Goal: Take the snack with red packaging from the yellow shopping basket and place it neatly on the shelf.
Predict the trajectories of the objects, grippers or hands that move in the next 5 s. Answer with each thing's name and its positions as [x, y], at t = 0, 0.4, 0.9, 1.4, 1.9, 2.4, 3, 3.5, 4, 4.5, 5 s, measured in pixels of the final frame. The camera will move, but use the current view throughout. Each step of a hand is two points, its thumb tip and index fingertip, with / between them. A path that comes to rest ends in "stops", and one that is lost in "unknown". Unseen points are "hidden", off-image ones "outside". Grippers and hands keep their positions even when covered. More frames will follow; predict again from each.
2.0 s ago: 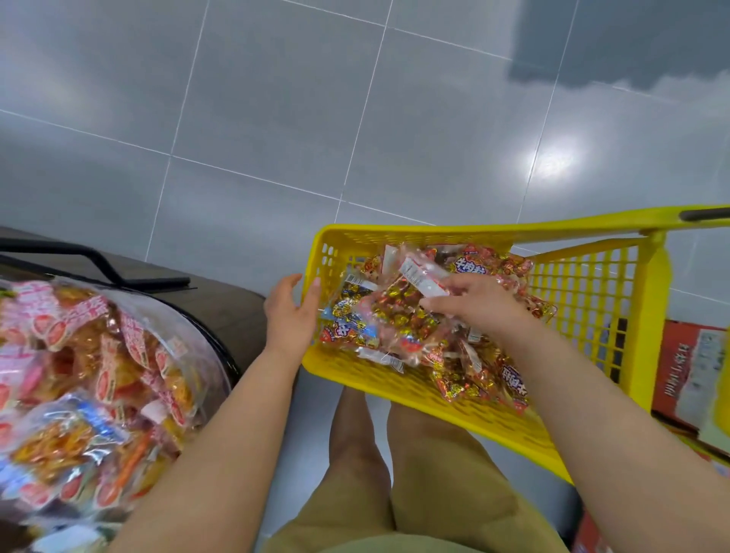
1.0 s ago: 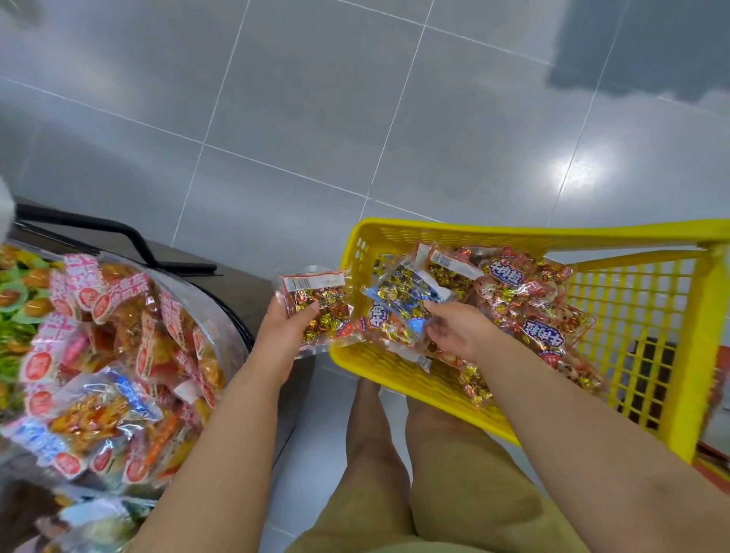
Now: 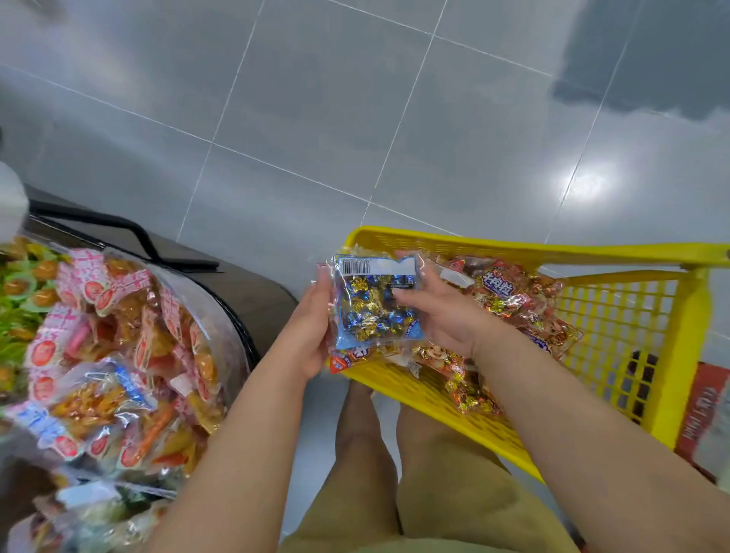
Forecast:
red beef snack packet: [252, 376] [124, 464] outside outside outside outside outside outside outside outside outside
red beef snack packet: [356, 351] [249, 362] outside outside outside outside outside outside outside outside outside
blue beef snack packet: [375, 300] [288, 304] outside outside outside outside outside outside outside outside outside
left hand: [332, 266]/[367, 277] [160, 360]/[230, 341] outside outside outside outside outside outside outside outside outside
right hand: [389, 295]/[386, 259] [315, 267]/[276, 283] outside outside outside outside outside outside outside outside outside

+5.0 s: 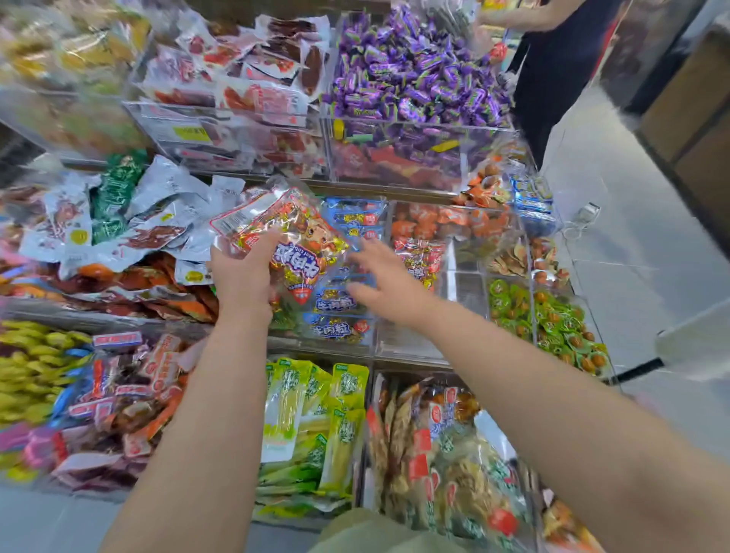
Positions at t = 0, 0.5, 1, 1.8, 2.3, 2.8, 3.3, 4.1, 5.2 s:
red beef snack packet: [245, 222] [413, 250] [427, 255] [371, 238] [374, 241] [439, 245] [413, 318] [410, 290] [412, 292]
red beef snack packet: [297, 246] [446, 287] [452, 289] [413, 271] [414, 297] [414, 271] [414, 271] [414, 271] hidden
left hand: [279, 225]/[243, 229] [443, 245]/[409, 242] [441, 272]/[424, 245] [375, 230]/[361, 221] [363, 217]/[357, 225] [395, 225]/[384, 226] [391, 266]/[368, 215] [390, 263]/[368, 214] [478, 306]/[479, 306]
right hand: [341, 288]/[345, 256] [458, 285]/[471, 286] [458, 289]/[478, 240] [399, 285]/[443, 267] [410, 283]/[465, 254] [462, 261]/[459, 246] [429, 322]/[438, 311] [394, 301]/[430, 270] [496, 315]/[493, 310]

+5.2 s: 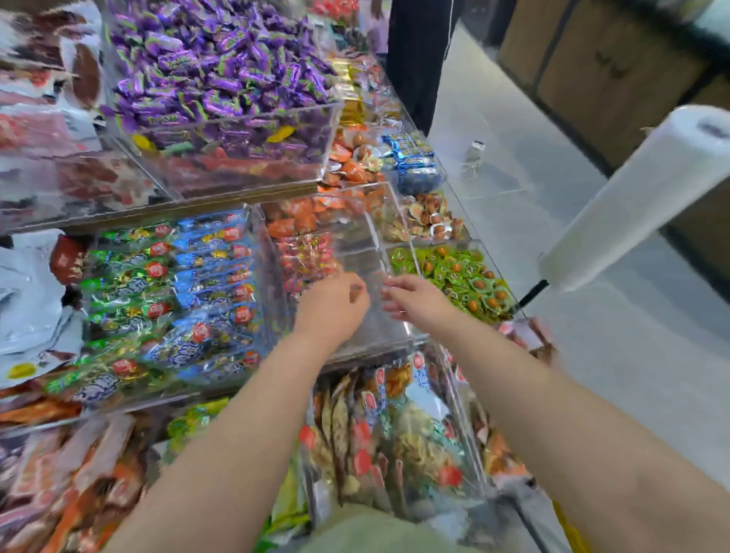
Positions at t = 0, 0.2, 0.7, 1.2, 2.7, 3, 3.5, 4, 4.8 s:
red beef snack packet: hidden hidden hidden hidden outside outside [654, 513] outside [671, 535]
left hand: [365, 294]/[368, 292] [447, 355]/[449, 358] outside outside outside outside/[716, 551] [672, 509]/[664, 504] outside outside/[673, 540]
right hand: [387, 295]/[386, 289] [466, 354]/[461, 348] outside outside outside outside outside outside outside

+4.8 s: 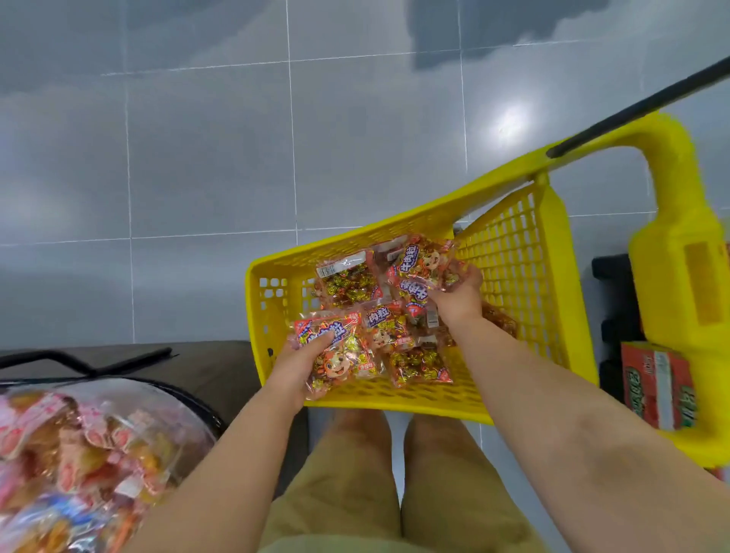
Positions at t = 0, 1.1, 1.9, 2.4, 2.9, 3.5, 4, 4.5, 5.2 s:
red beef snack packet: [314, 336] hidden hidden hidden hidden hidden hidden outside outside
red beef snack packet: [338, 349] outside outside outside outside outside outside outside outside
red beef snack packet: [420, 266] outside outside outside outside outside outside stops
left hand: [336, 331]/[323, 327] outside outside outside outside outside outside outside outside
right hand: [425, 292]/[467, 267] outside outside outside outside outside outside outside outside

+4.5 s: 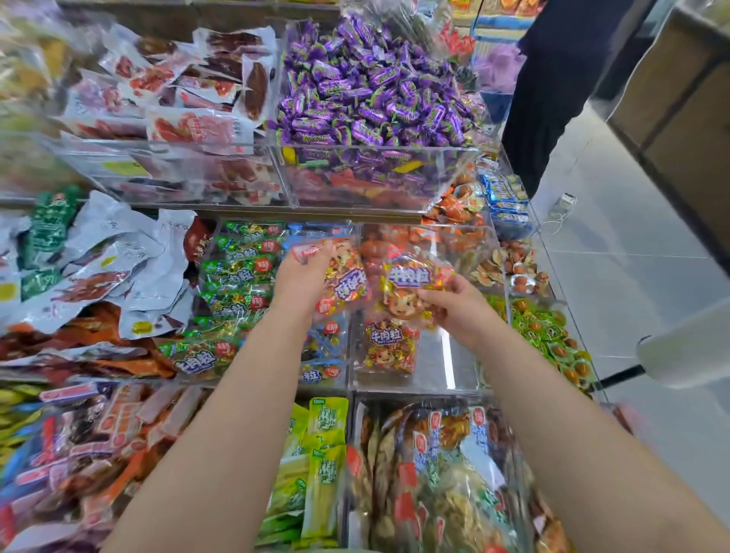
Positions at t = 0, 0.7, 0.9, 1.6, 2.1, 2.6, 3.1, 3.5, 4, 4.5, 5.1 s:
red beef snack packet: [340, 277] [332, 274] [336, 272] [407, 272] [385, 352] [385, 350] [385, 362] [385, 362] hidden hidden hidden
red beef snack packet: [413, 287] [387, 329] [388, 332] [389, 333] [389, 333] [389, 333] [389, 333] hidden hidden hidden hidden
left hand: [331, 237]/[322, 252] [322, 248]/[325, 250] [322, 251]/[329, 250] [376, 275]/[367, 272] [361, 303]/[330, 263] [361, 306]/[332, 262] [357, 294]/[345, 272] [418, 449]/[426, 455] outside outside outside
right hand: [411, 296]/[418, 280] [416, 306]/[392, 314] [392, 305]/[397, 325] [401, 287]/[415, 278] [393, 365]/[395, 336] [379, 357]/[400, 346] [414, 344]/[415, 346] [488, 522]/[491, 525] outside outside outside

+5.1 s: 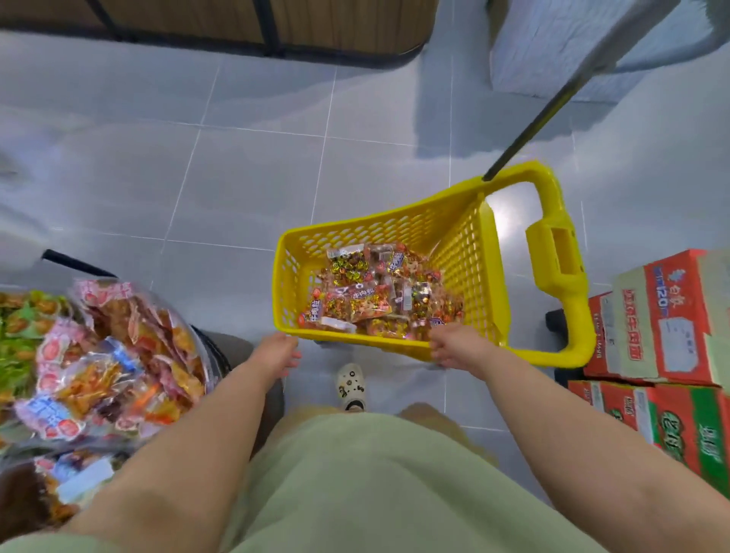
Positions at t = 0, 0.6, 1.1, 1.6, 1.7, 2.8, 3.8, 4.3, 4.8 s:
red beef snack packet: [367, 306] [365, 290] [364, 301] [349, 269] [350, 273] [319, 280] [278, 295] [182, 385] outside
red beef snack packet: [396, 262] [396, 262] [396, 262] [396, 262] [396, 262] [341, 289] [302, 299] [215, 377] outside
red beef snack packet: [348, 266] [348, 266] [348, 266] [348, 266] [348, 266] [348, 266] [354, 249] [274, 273] [119, 468]
left hand: [295, 339]/[297, 341] [285, 305]/[275, 304] [279, 315]/[277, 316] [344, 256]/[334, 269] [348, 261]/[338, 269] [330, 271]/[326, 274] [297, 288]/[290, 289] [205, 367]/[196, 376] outside
right hand: [429, 333]/[428, 337] [383, 293]/[389, 290] [370, 304]/[378, 306] [364, 267]/[363, 271] [370, 259]/[370, 264] [340, 274]/[348, 281] [358, 248]/[367, 237] [282, 285]/[272, 272] [148, 476]/[115, 451]

